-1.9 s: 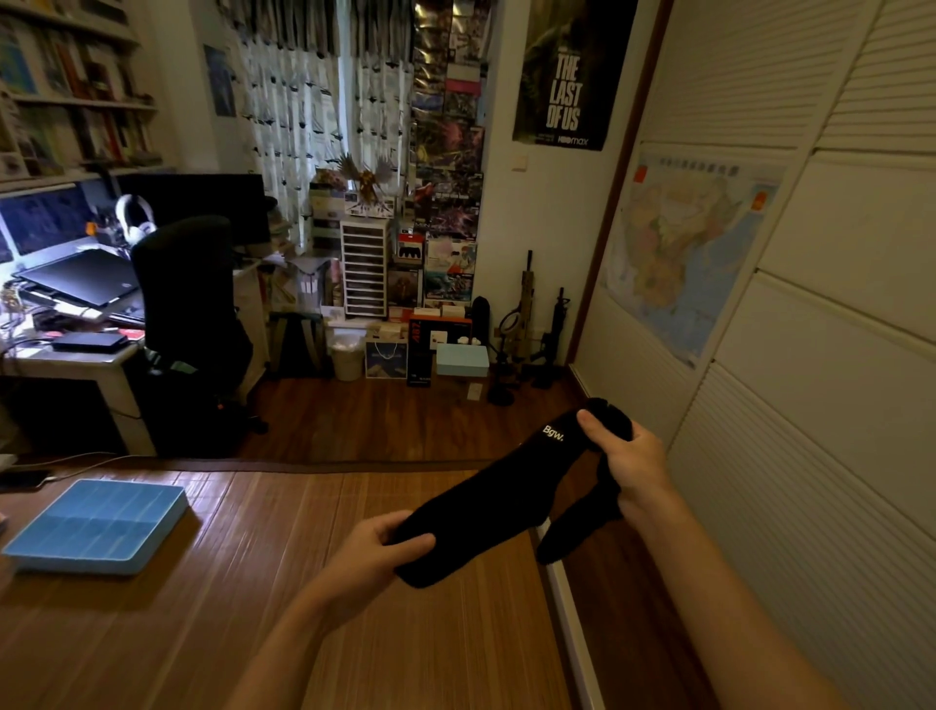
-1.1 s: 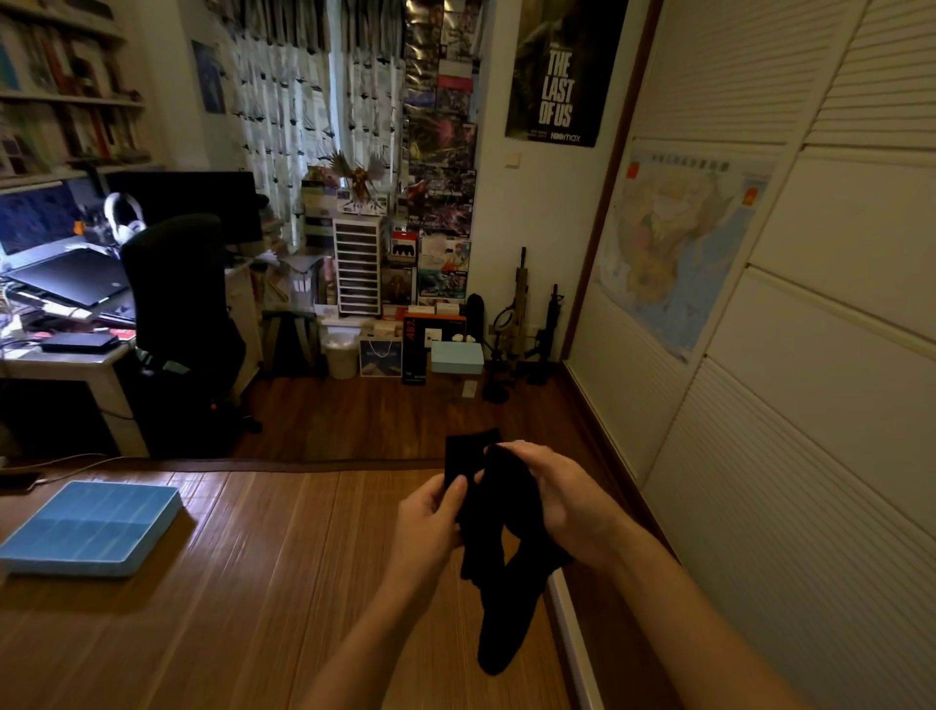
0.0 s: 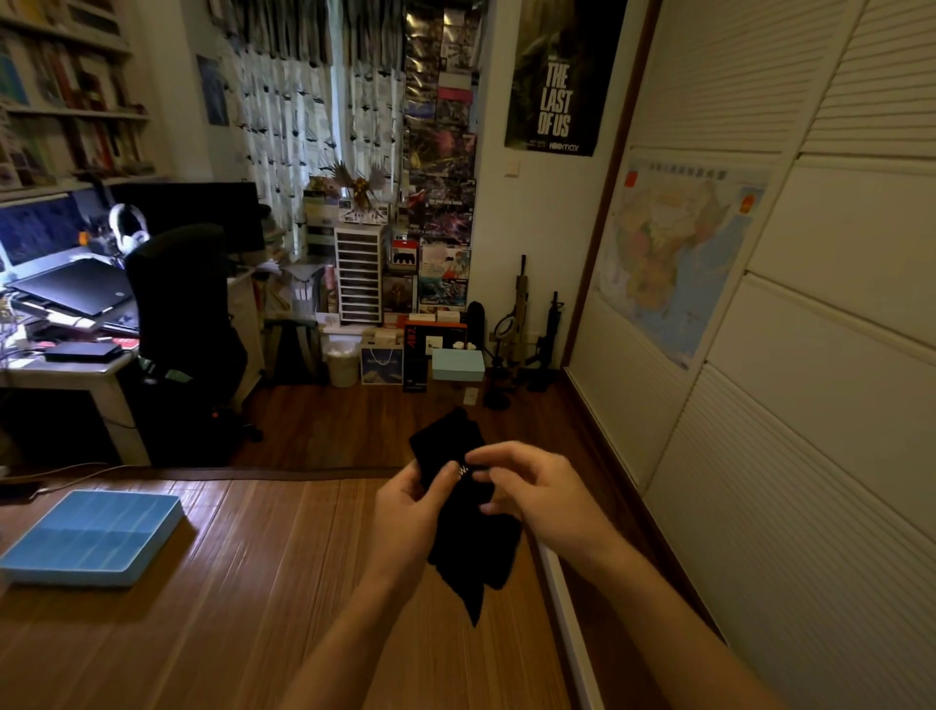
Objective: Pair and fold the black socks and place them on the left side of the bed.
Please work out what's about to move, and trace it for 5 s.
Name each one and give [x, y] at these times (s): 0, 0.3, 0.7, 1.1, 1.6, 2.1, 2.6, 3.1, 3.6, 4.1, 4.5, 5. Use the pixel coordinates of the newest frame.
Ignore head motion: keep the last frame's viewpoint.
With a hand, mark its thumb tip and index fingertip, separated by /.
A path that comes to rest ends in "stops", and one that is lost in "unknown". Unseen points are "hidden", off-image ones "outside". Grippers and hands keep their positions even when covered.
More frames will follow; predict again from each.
pair of black socks: [468, 515] [471, 525] [474, 535] [477, 525] [473, 536] [469, 522] [480, 525] [485, 509] [483, 520] [481, 512] [474, 512] [472, 458]
left hand: [455, 465]/[464, 451] [461, 475]/[480, 460] [449, 463]/[455, 431] [461, 464]/[477, 439] [456, 459]/[466, 433] [456, 466]/[468, 441] [488, 523]/[492, 496] [467, 529]/[476, 485] [457, 535]/[479, 521] [452, 545]/[465, 517] [449, 558]/[452, 529] [502, 534]/[454, 458]
right hand: [492, 464]/[469, 451] [483, 458]/[484, 441] [495, 465]/[484, 455] [491, 446]/[486, 437] [488, 444]/[481, 439] [490, 440]/[487, 438] [501, 421]/[494, 422] [550, 402]/[545, 403] [562, 427]/[557, 432] [571, 439]/[553, 442] [539, 453]/[526, 447] [510, 424]/[500, 418]

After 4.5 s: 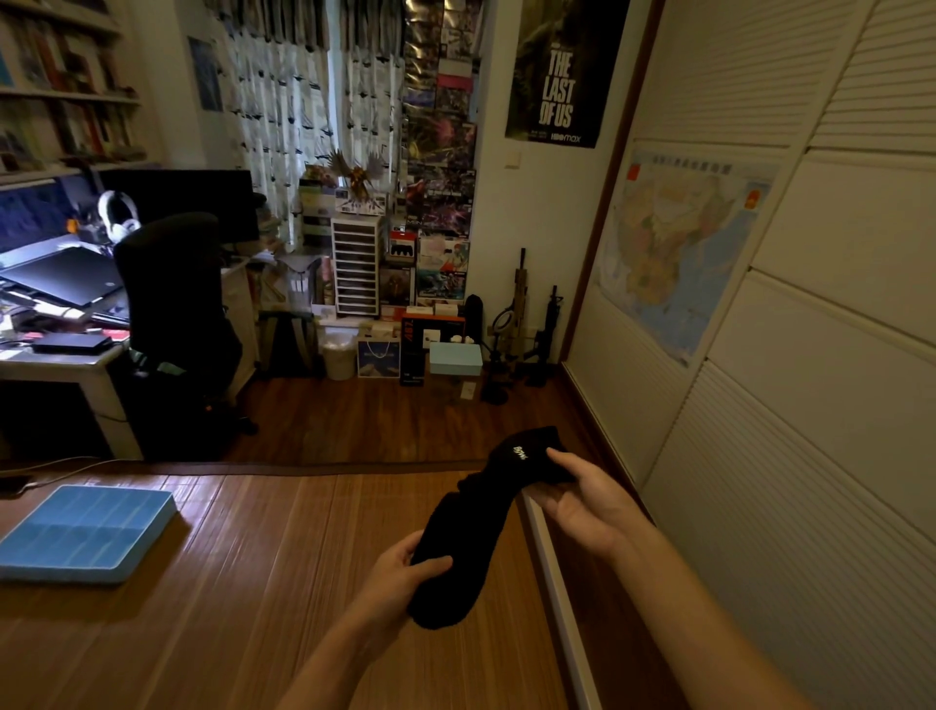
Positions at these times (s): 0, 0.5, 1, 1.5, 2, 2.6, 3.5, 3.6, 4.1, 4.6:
pair of black socks: [475, 518] [474, 464] [471, 518] [493, 522] [486, 557] [474, 548] [480, 544] [480, 540] [457, 512] [453, 513]
left hand: [449, 566]/[452, 534] [505, 544]/[455, 462] [468, 520]/[486, 513] [486, 543]/[502, 547] [481, 509]/[497, 498] [464, 501]/[473, 483] [463, 493]/[458, 477] [460, 491]/[455, 476] [473, 486]/[495, 481] [455, 535]/[472, 475]
right hand: [544, 458]/[529, 451] [514, 430]/[503, 422] [509, 463]/[504, 447] [535, 436]/[526, 406] [517, 481]/[487, 465] [494, 488]/[482, 477] [496, 491]/[475, 492] [507, 472]/[475, 490] [466, 507]/[461, 464] [480, 503]/[471, 495]

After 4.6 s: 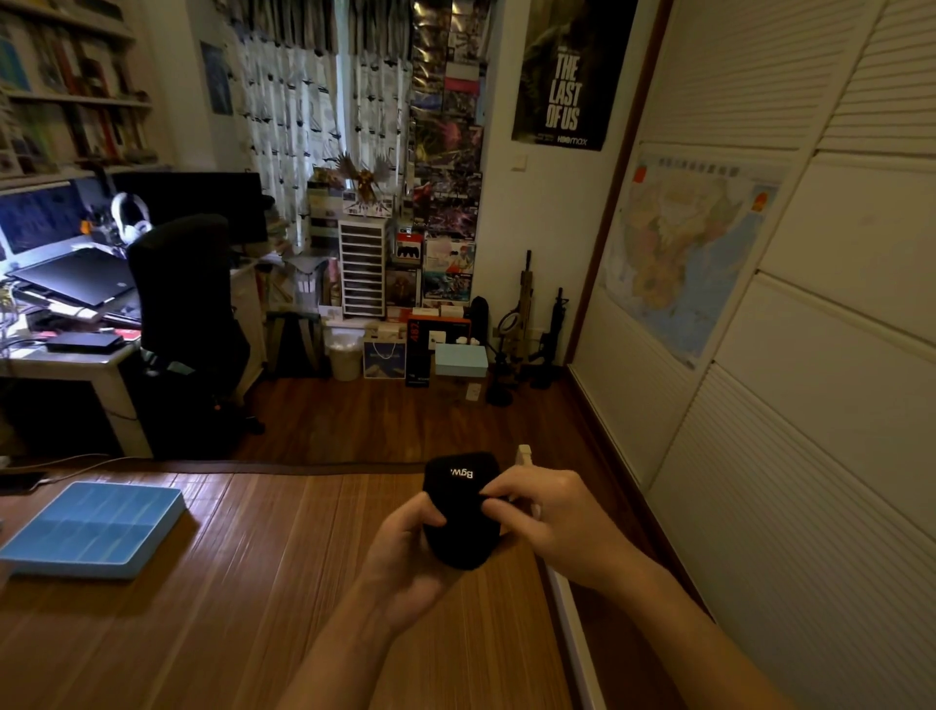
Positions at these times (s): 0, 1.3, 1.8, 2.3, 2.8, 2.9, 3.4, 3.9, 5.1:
pair of black socks: [462, 509] [471, 508] [475, 509] [473, 522] [471, 523] [479, 527] [508, 515] [508, 538] [506, 548]
left hand: [464, 530]/[480, 473] [459, 506]/[479, 490] [461, 510]/[483, 494] [458, 516]/[482, 498] [469, 532]/[479, 510] [472, 537]/[480, 509] [507, 538]/[515, 527] [495, 528]/[514, 526] [485, 491]/[507, 487]
right hand: [489, 500]/[480, 492] [502, 525]/[492, 506] [492, 551]/[486, 528] [509, 519]/[497, 501] [478, 550]/[473, 529] [527, 479]/[528, 462] [533, 463]/[521, 463] [518, 485]/[508, 480] [529, 480]/[512, 479]

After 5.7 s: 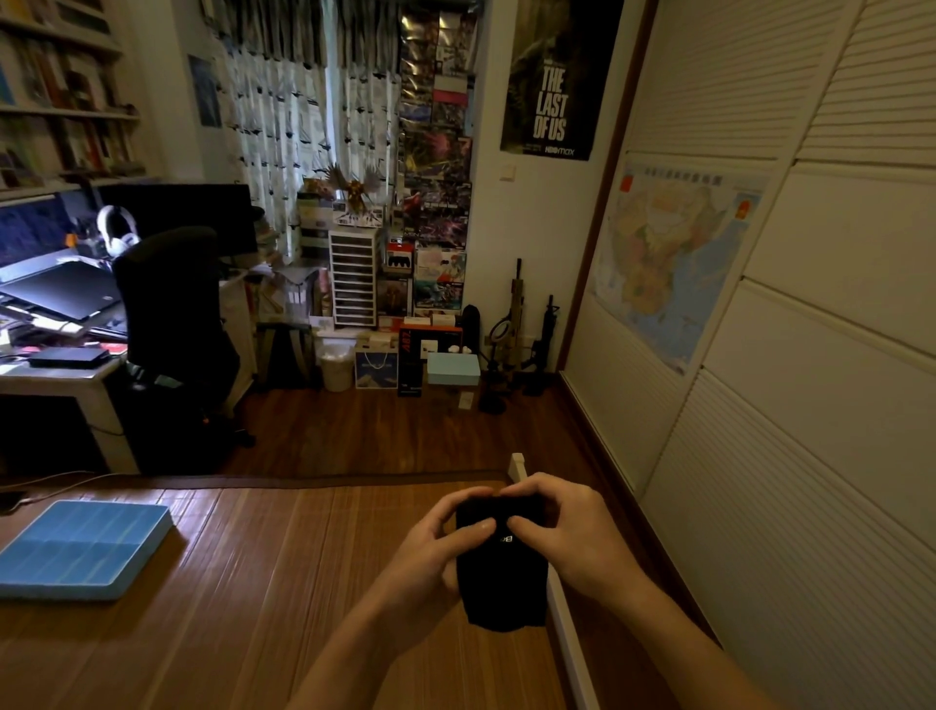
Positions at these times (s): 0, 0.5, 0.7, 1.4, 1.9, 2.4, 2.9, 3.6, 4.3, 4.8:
pair of black socks: [502, 564] [493, 571] [496, 580] [494, 568] [491, 567] [494, 563] [494, 553] [480, 541] [485, 542] [486, 536]
left hand: [491, 531]/[497, 494] [479, 518]/[494, 498] [483, 507]/[501, 502] [485, 521]/[489, 493] [481, 511]/[487, 495] [479, 509]/[492, 493] [478, 506]/[496, 498] [474, 525]/[477, 481] [467, 526]/[478, 506] [488, 556]/[489, 497]
right hand: [510, 516]/[501, 491] [504, 531]/[495, 491] [506, 513]/[487, 495] [506, 504]/[497, 499] [502, 503]/[489, 500] [503, 519]/[489, 485] [511, 513]/[497, 486] [515, 508]/[502, 497] [503, 519]/[496, 495] [489, 562]/[479, 501]

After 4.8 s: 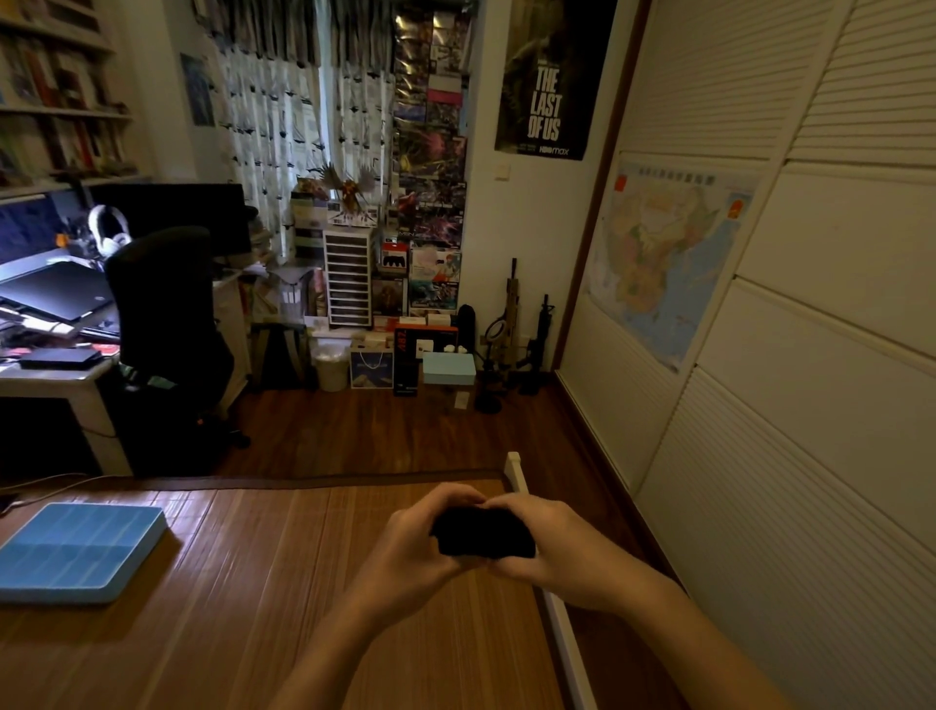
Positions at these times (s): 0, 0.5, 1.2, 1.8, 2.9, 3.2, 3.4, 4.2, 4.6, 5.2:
pair of black socks: [483, 533] [479, 560] [468, 523] [480, 518] [484, 519] [450, 515] [467, 513] [447, 552] [445, 550] [507, 576]
left hand: [484, 553]/[485, 494] [505, 592]/[503, 544] [488, 544]/[477, 511] [514, 540]/[497, 489] [500, 535]/[493, 502] [460, 526]/[475, 498] [470, 522]/[494, 497] [474, 533]/[488, 519] [470, 533]/[470, 506] [531, 598]/[490, 500]
right hand: [485, 558]/[475, 499] [488, 551]/[458, 521] [449, 520]/[459, 497] [477, 505]/[479, 482] [465, 510]/[484, 507] [481, 519]/[481, 464] [440, 550]/[476, 445] [472, 532]/[495, 466] [489, 517]/[477, 490] [490, 573]/[480, 541]

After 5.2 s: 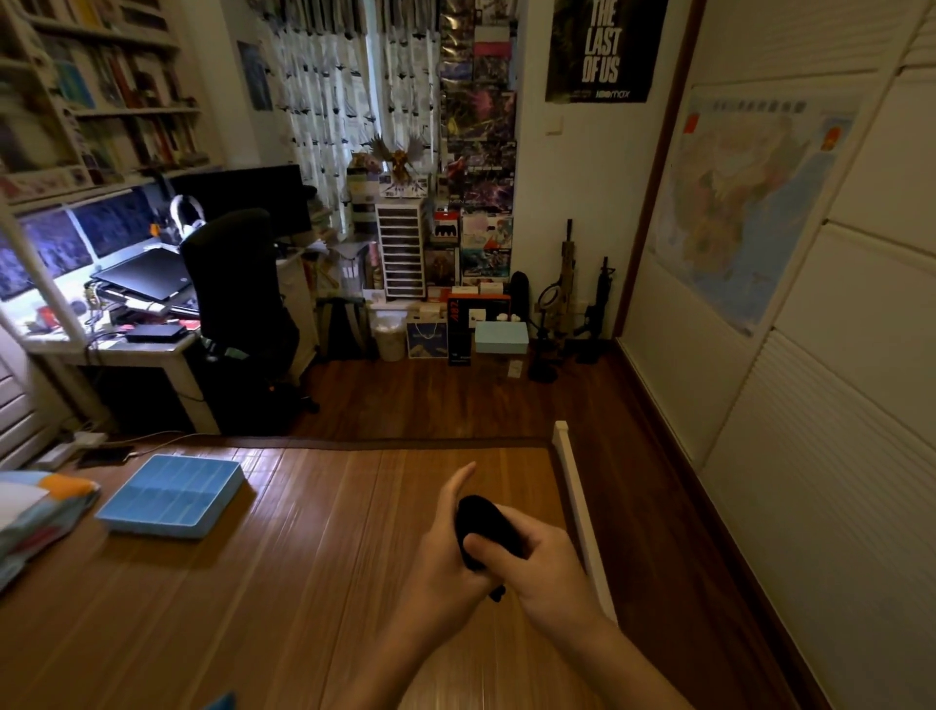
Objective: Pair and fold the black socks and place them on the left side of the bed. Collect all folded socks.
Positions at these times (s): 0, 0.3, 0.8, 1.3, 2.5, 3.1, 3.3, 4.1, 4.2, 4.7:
pair of black socks: [488, 539] [503, 573] [477, 605] [412, 591] outside outside outside outside outside outside
left hand: [517, 563]/[479, 464] [528, 592]/[491, 512] [498, 577]/[487, 564] [421, 557]/[446, 562] outside/[234, 688] outside outside outside outside outside
right hand: [465, 534]/[463, 503] [485, 561]/[479, 538] [509, 546]/[469, 570] [451, 547]/[413, 558] outside/[231, 709] outside outside outside outside outside

